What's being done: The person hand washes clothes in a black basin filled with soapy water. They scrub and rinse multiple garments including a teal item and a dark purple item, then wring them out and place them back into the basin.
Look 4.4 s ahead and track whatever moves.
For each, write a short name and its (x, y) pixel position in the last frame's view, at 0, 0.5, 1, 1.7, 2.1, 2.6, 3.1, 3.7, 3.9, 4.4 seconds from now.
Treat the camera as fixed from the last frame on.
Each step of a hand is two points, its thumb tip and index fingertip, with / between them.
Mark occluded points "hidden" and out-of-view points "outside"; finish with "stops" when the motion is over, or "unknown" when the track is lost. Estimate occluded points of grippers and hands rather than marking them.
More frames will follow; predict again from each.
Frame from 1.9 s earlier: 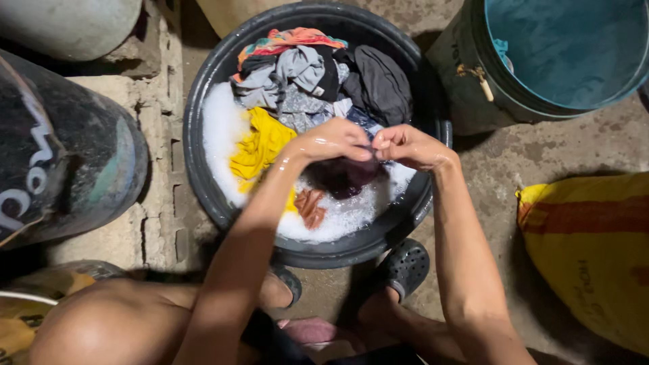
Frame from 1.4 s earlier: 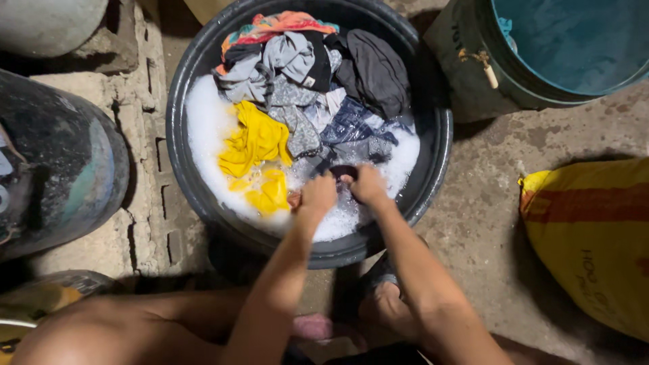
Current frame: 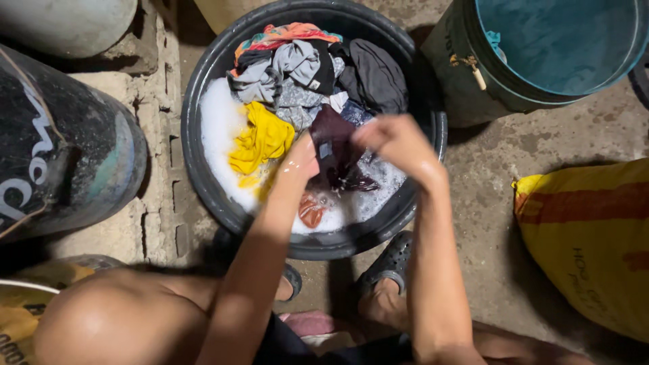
dark purple garment: (337, 150) (338, 151) (338, 168) (351, 138) (349, 143) (344, 175) (338, 135) (349, 160) (337, 158) (341, 186)
left hand: (329, 123)/(340, 128) (302, 123)/(314, 124) (337, 160)/(334, 169) (358, 128)/(364, 133) (342, 141)/(340, 132) (334, 194)/(330, 194) (345, 130)/(354, 135) (346, 130)/(357, 137) (328, 152)/(324, 151) (324, 161)/(330, 159)
right hand: (365, 155)/(351, 145) (366, 168)/(374, 172) (355, 177)/(353, 176) (345, 121)/(344, 134) (373, 115)/(380, 126) (354, 190)/(353, 182) (349, 109)/(345, 125) (366, 117)/(368, 130) (350, 151)/(359, 154) (354, 186)/(350, 183)

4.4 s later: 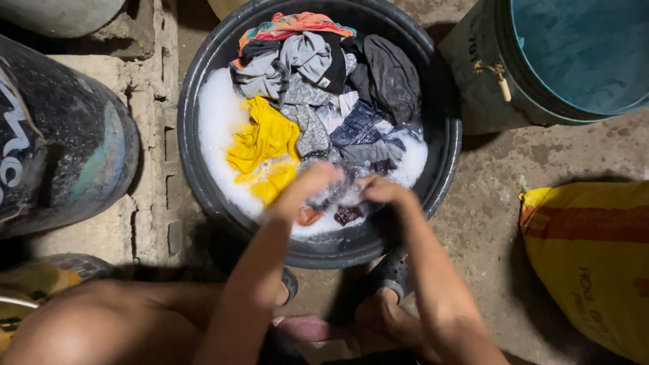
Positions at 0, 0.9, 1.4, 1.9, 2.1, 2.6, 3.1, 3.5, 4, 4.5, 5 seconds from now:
dark purple garment: (345, 195) (354, 188) (357, 186) (351, 169) (347, 191) (360, 184) (346, 162) (348, 168) (344, 180) (339, 183) (337, 192)
left hand: (329, 169)/(335, 166) (356, 133)/(366, 143) (362, 174)/(352, 164) (323, 160)/(322, 155) (326, 182)/(326, 181) (349, 182)/(350, 177) (355, 141)/(362, 141) (343, 142)/(343, 145) (340, 166)/(347, 158) (318, 166)/(321, 172) (328, 187)/(333, 192)
right hand: (358, 195)/(354, 191) (359, 128)/(364, 141) (363, 157)/(364, 158) (391, 150)/(398, 152) (350, 183)/(358, 187) (356, 165)/(360, 170) (360, 121)/(353, 145) (360, 147)/(365, 163) (355, 161)/(371, 154) (359, 170)/(363, 171) (346, 186)/(346, 182)

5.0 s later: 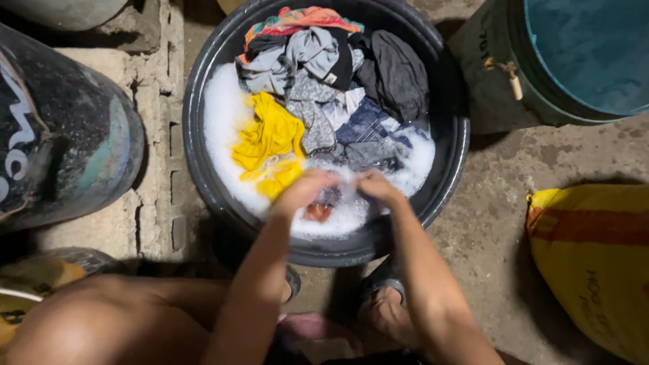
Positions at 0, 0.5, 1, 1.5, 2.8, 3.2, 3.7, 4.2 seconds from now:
dark purple garment: (343, 189) (358, 187) (356, 163) (366, 163) (357, 176) (342, 187) (358, 162) (360, 167)
left hand: (334, 183)/(339, 189) (360, 146)/(364, 157) (369, 112)/(360, 110) (351, 158)/(349, 148) (334, 161)/(329, 165) (332, 194)/(329, 197) (364, 183)/(364, 167) (362, 157)/(373, 143)
right hand: (352, 183)/(352, 179) (371, 132)/(369, 141) (353, 167)/(354, 157) (376, 172)/(377, 145) (406, 142)/(408, 152) (342, 185)/(349, 185) (381, 120)/(368, 128) (381, 135)/(365, 144)

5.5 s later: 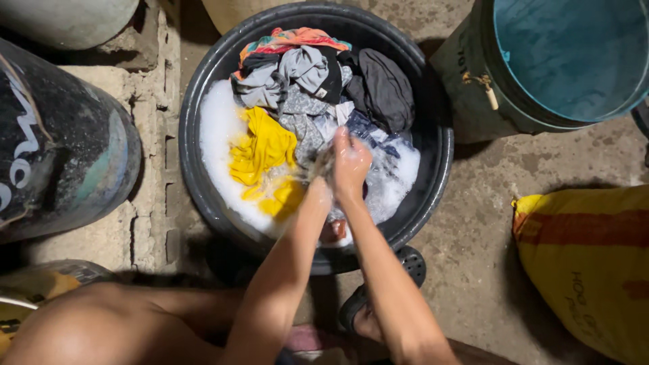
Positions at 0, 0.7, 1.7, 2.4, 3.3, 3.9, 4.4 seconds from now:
dark purple garment: (350, 182) (355, 156) (358, 150) (324, 166) (345, 192) (322, 196) (326, 206)
left hand: (347, 149)/(355, 150) (339, 178)/(343, 167) (355, 138)/(367, 137) (314, 193)/(309, 188) (341, 163)/(347, 169) (325, 184)/(326, 180) (321, 185)/(325, 187)
right hand: (340, 134)/(334, 152) (385, 104)/(380, 119) (377, 134)/(366, 133) (344, 190)/(349, 190) (354, 131)/(353, 142) (339, 169)/(348, 174) (347, 199)/(348, 200)

